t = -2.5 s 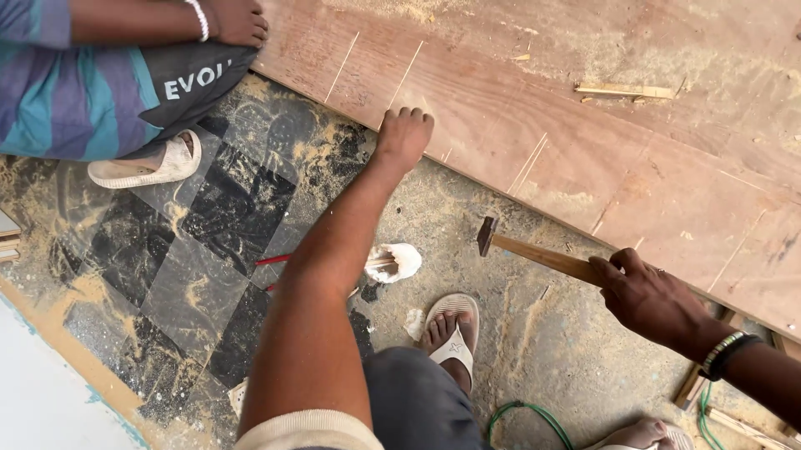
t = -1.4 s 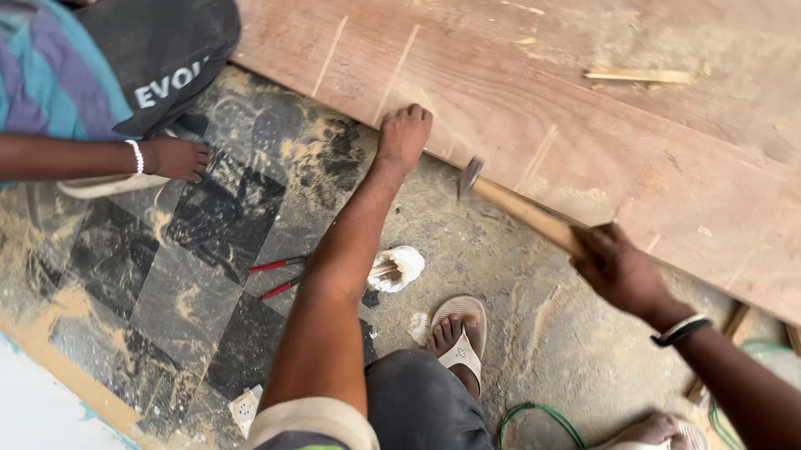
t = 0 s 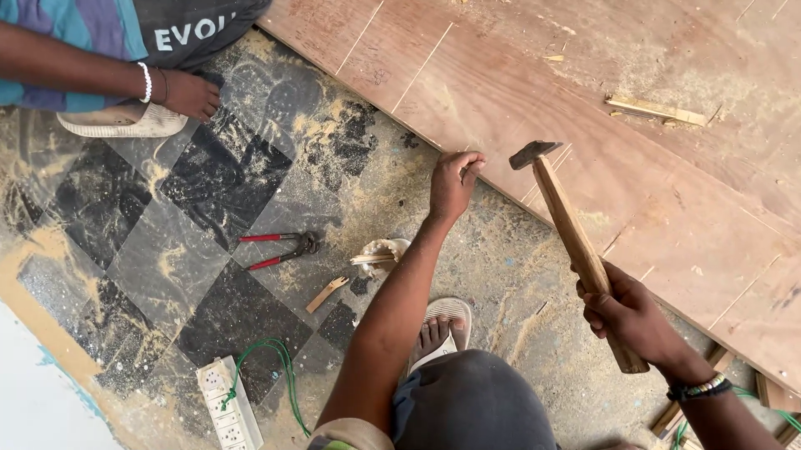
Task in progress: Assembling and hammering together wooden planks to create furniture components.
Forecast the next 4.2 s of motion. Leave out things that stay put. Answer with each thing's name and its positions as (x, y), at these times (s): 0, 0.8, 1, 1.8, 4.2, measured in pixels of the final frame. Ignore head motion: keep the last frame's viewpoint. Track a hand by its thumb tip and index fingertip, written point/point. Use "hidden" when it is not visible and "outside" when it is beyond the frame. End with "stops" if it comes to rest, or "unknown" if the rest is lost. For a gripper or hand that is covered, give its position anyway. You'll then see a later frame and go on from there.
wooden-handled hammer: (569, 238) (530, 213) (533, 214) outside outside
long plywood plank with pale line marks: (491, 98) (491, 98) (491, 98) (491, 98) (505, 72)
left hand: (484, 160)/(481, 156) (487, 163)/(484, 159) (485, 165)/(483, 160) (554, 237)/(573, 180) (535, 191)/(532, 141)
right hand: (587, 295)/(575, 281) (545, 277)/(557, 245) (545, 278)/(560, 244) outside (791, 315)/(790, 300)

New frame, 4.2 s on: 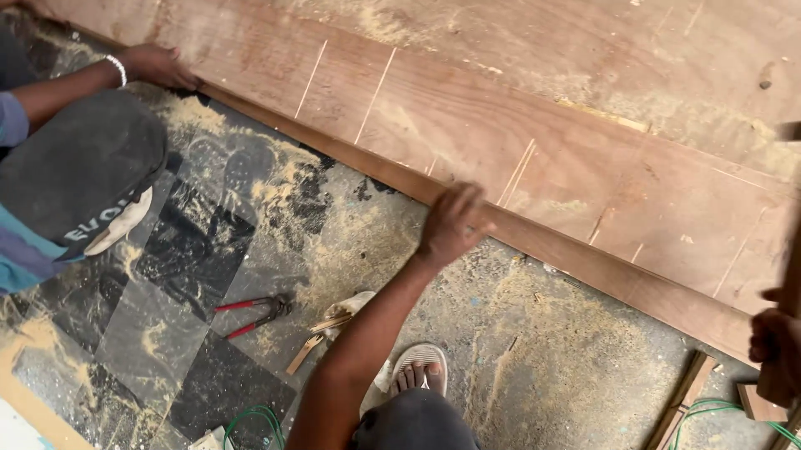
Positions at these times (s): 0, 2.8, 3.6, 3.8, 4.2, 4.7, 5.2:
wooden-handled hammer: (791, 262) hidden (551, 132) (507, 209) (523, 184) (516, 208) (511, 222)
long plywood plank with pale line marks: (444, 125) (463, 103) stops
left hand: (490, 227)/(476, 182) (462, 171)/(453, 109) stops

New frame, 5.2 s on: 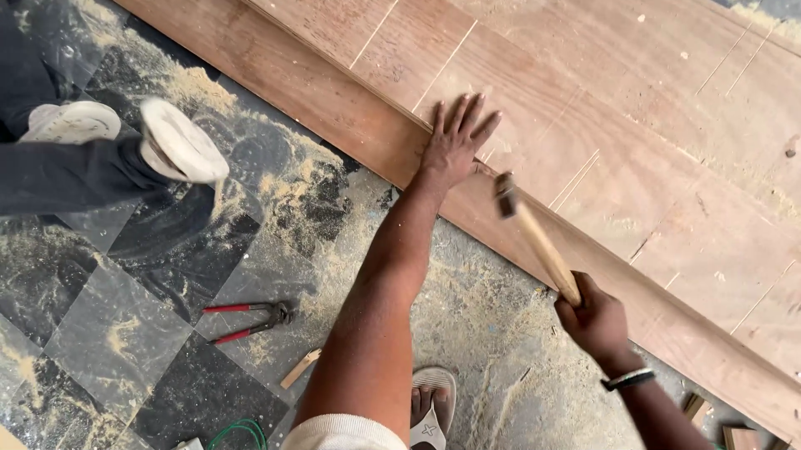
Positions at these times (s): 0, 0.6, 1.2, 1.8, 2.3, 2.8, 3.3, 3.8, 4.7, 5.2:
wooden-handled hammer: (541, 247) (553, 233) (663, 299) (664, 313) (664, 314) (620, 280) (592, 268) (586, 259) (580, 269) (583, 254)
left hand: (489, 173)/(497, 107) (481, 169)/(493, 110) (540, 286)/(544, 283) (512, 370)/(516, 369) (556, 328)/(544, 321) (553, 179)/(553, 171) (547, 179)/(544, 171) (544, 180)/(542, 172) (531, 181)/(531, 155) (511, 173)/(507, 113)
right hand: (563, 294)/(567, 276) (584, 287)/(588, 267) (628, 339)/(623, 335) (626, 347)/(618, 340) (631, 347)/(626, 336) (605, 334)/(595, 310) (582, 318)/(577, 292) (575, 316)/(573, 288) (568, 316)/(562, 300) (580, 312)/(576, 299)

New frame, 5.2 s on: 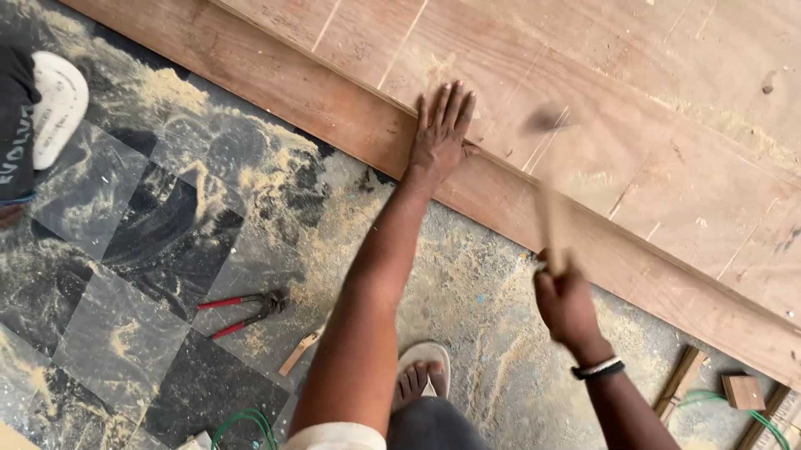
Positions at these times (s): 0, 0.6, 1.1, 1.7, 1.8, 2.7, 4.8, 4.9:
wooden-handled hammer: (551, 219) (558, 229) (570, 173) (727, 200) (547, 223) (580, 203) hidden (670, 264)
white glue container with sticks: (340, 315) (340, 315) (340, 315) (340, 315) (340, 315) (340, 315) (260, 291) (216, 330)
left hand: (480, 153)/(468, 94) (481, 149)/(470, 91) (477, 151)/(469, 94) (478, 148)/(468, 91) (475, 149)/(467, 93) (478, 145)/(467, 88) (382, 268)/(344, 249) (403, 275)/(373, 251)
right hand: (554, 276)/(549, 264) (547, 277)/(542, 268) (556, 267)/(549, 254) (581, 267)/(575, 256) (555, 272)/(552, 270) (570, 264)/(567, 267) unknown

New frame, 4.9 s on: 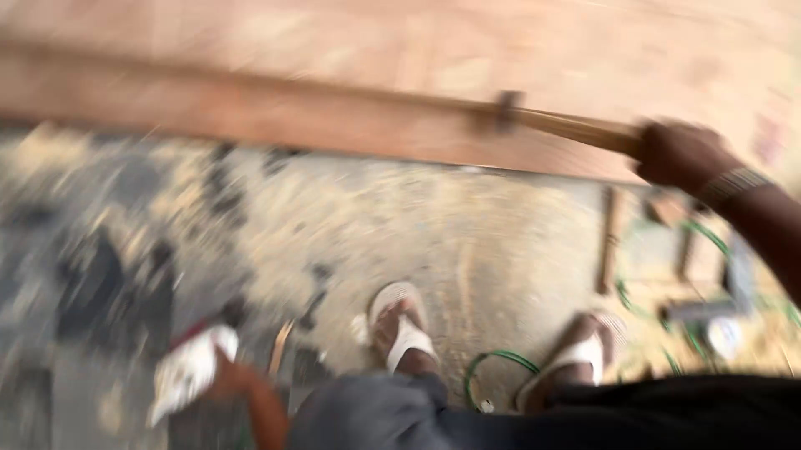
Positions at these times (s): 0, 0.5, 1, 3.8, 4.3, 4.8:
wooden-handled hammer: (578, 129) (622, 106) (574, 213) (599, 116) (578, 120) (539, 109)
white glue container with sticks: (190, 370) (275, 380) stops
left hand: (358, 246)/(321, 237) (346, 315)/(314, 307) (486, 266)/(463, 189) unknown
right hand: (642, 162)/(650, 154) (661, 134)/(681, 120) (610, 240)/(614, 210) (597, 155)/(595, 144) (580, 160)/(581, 154) (545, 155)/(555, 124)

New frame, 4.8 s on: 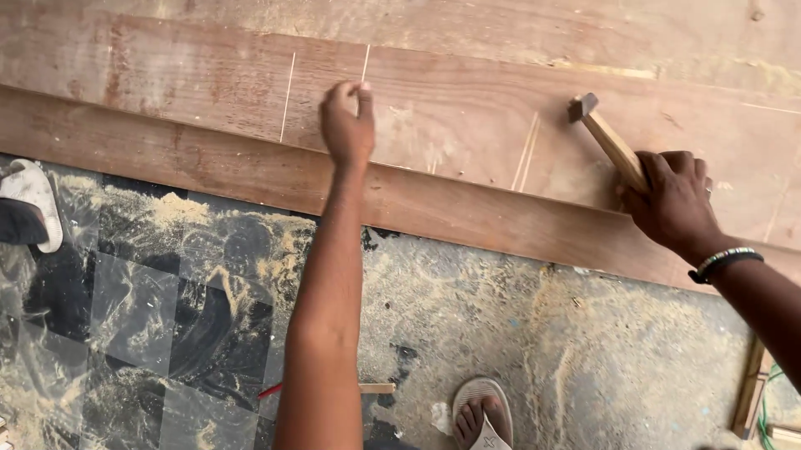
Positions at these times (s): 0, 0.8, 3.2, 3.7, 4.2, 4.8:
wooden-handled hammer: (616, 150) (677, 154) (528, 203) stops
red-handled pincers: (270, 391) (270, 391) (270, 391) (270, 391) (270, 391) (291, 348)
left hand: (372, 88)/(361, 83) (381, 88)/(348, 78) (387, 214)/(367, 203) (427, 350)/(422, 343) (335, 329)/(313, 333) (340, 312)/(311, 329)

